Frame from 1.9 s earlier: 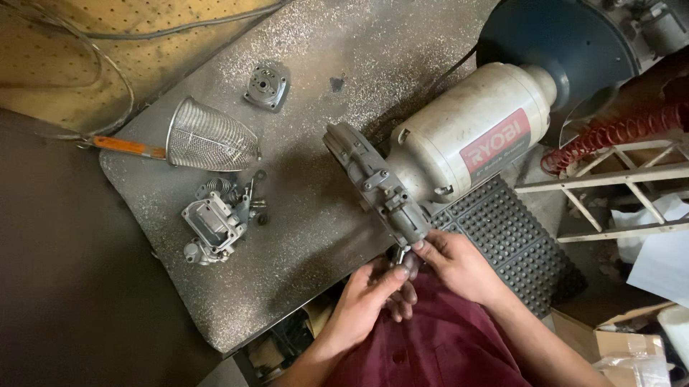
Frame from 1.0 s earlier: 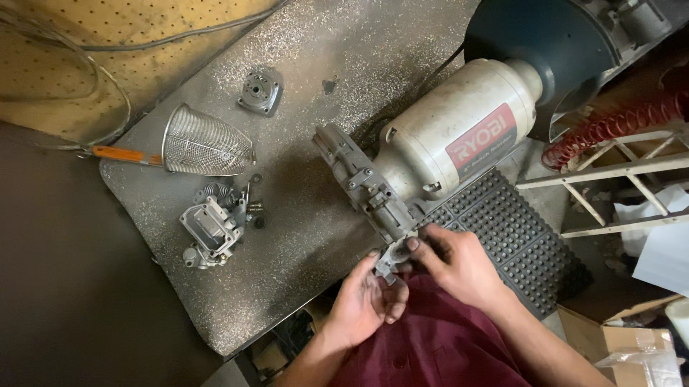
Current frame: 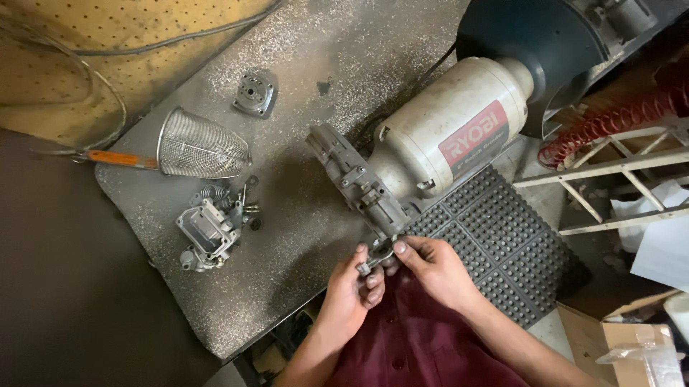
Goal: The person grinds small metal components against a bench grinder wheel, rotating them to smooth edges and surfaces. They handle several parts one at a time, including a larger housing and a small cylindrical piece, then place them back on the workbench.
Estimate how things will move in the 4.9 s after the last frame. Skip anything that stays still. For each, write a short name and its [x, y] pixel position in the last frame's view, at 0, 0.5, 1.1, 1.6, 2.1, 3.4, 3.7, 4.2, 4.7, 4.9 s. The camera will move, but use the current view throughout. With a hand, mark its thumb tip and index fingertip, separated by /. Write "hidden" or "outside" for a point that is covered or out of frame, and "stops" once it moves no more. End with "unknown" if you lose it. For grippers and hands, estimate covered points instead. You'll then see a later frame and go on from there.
small silver metal bracket: [379, 258] [381, 258] [381, 254] [374, 252] [366, 253] [378, 247] [383, 244] [387, 247] [388, 248] [396, 245]
left hand: [365, 248]/[372, 264] [365, 248]/[376, 274] [365, 241]/[385, 272] [355, 239]/[382, 268] [349, 243]/[361, 270] [384, 257]/[381, 246] [380, 250]/[379, 260] [375, 249]/[379, 258] [373, 243]/[380, 259] [385, 259]/[391, 256]
right hand: [394, 244]/[391, 270] [397, 247]/[389, 266] [396, 243]/[389, 261] [390, 242]/[387, 264] [384, 243]/[383, 262] [392, 244]/[392, 257] [401, 242]/[405, 260] [399, 256]/[395, 250] [406, 242]/[403, 250] [414, 237]/[412, 250]

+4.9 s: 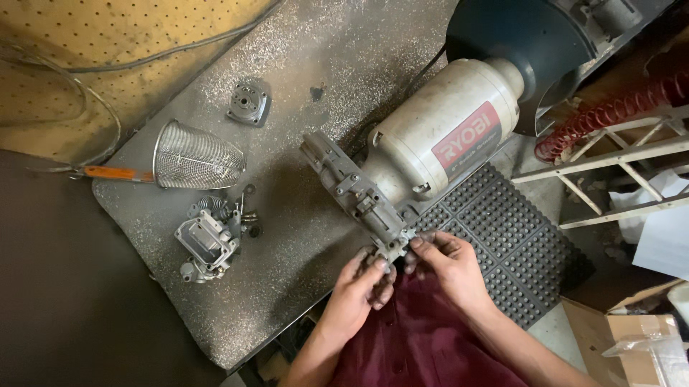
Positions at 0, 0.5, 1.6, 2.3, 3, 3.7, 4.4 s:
right hand: [413, 240]/[411, 252] [416, 252]/[415, 253] [411, 253]/[415, 259] [414, 253]/[413, 255] [415, 250]/[415, 254] [424, 254]/[416, 257] [411, 244]/[414, 259]

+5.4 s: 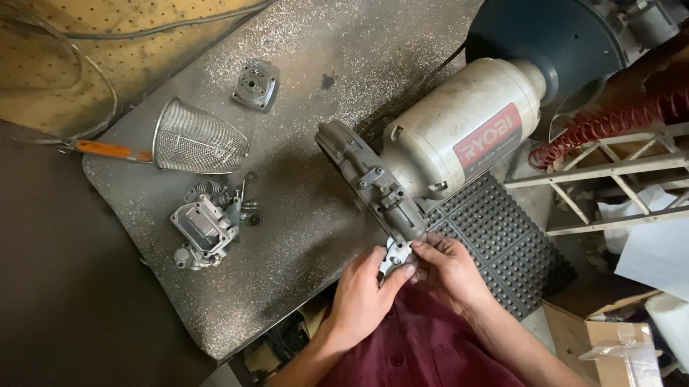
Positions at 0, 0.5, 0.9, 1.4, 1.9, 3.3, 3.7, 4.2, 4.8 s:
small silver metal bracket: [396, 256] [406, 251] [408, 244] [401, 245] [400, 247] [408, 247] [404, 248] [398, 249] [393, 252]
left hand: [410, 267]/[394, 266] [403, 265]/[403, 269] [401, 253]/[391, 235] [400, 248]/[406, 241] [398, 252]/[404, 247] [405, 255]/[409, 252] [403, 253]/[407, 251] [401, 256]/[398, 272] [403, 266]/[393, 283]
right hand: [411, 244]/[409, 249] [418, 253]/[414, 249] [414, 245]/[417, 245] [409, 243]/[416, 254] [406, 245]/[414, 252] [417, 251]/[423, 248] [409, 249]/[417, 253] [407, 247]/[409, 247] [404, 245]/[402, 243]

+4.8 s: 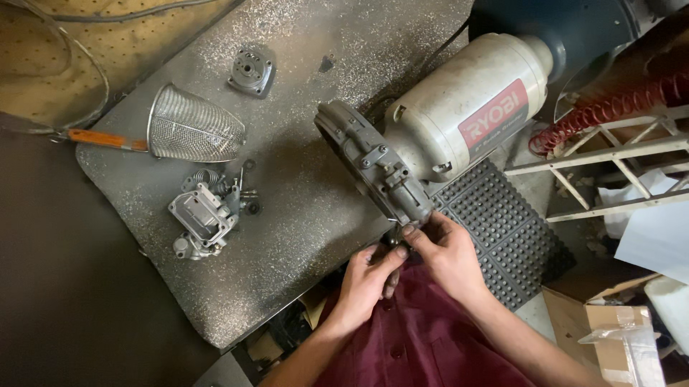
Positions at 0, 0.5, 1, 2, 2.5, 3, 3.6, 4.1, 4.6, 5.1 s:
small silver metal bracket: [394, 236] [389, 238] [394, 239] [395, 238] [410, 243] [406, 239] [401, 235] [398, 233] [387, 232] [385, 229]
left hand: [404, 250]/[395, 268] [399, 253]/[388, 272] [408, 257]/[401, 247] [411, 250]/[412, 252] [427, 267]/[400, 256] [408, 256]/[406, 253] [394, 234]/[394, 247] [390, 232]/[383, 245] [374, 220]/[391, 238] [371, 217]/[385, 233]
right hand: [405, 229]/[403, 227] [398, 230]/[400, 234] [405, 233]/[411, 238] [401, 225]/[412, 240] [423, 252]/[417, 248] [419, 237]/[416, 226] [414, 225]/[416, 227] [418, 223]/[418, 231] [415, 231]/[418, 222] [417, 229]/[420, 226]

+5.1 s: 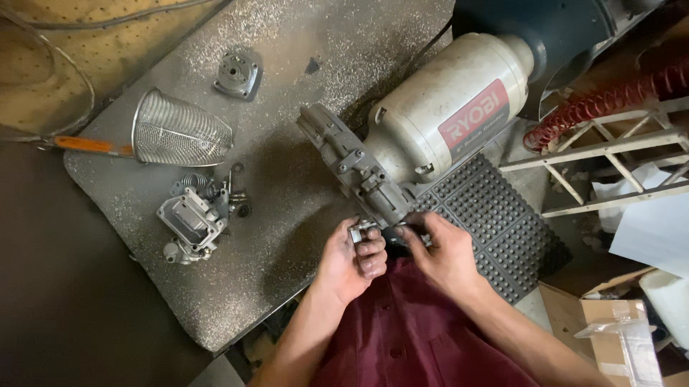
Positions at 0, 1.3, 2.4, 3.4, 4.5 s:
small silver metal bracket: [372, 230] [380, 232] [384, 225] [393, 234] [527, 159]
left hand: [359, 218]/[373, 234] [365, 225]/[377, 247] [346, 213]/[385, 240] [368, 238]/[391, 260] [522, 160]/[522, 182]
right hand: [403, 230]/[406, 227] [395, 232]/[393, 242] [404, 223]/[401, 230] [411, 235]/[405, 238] [534, 161]/[542, 186]

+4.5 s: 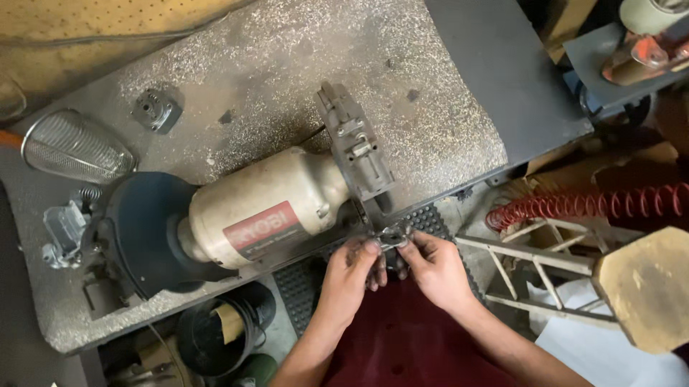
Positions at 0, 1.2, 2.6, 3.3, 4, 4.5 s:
small silver metal bracket: [389, 238] [431, 187] [441, 183] [446, 176] [449, 180] [439, 181]
left hand: [375, 242]/[380, 260] [426, 187]/[423, 199] [417, 189]/[435, 218] [417, 189]/[438, 211] [421, 191]/[441, 204] [414, 195]/[434, 209]
right hand: [398, 239]/[403, 264] [436, 190]/[443, 205] [461, 183]/[463, 200] [467, 172]/[467, 186] [467, 179]/[468, 196] [460, 173]/[461, 191]

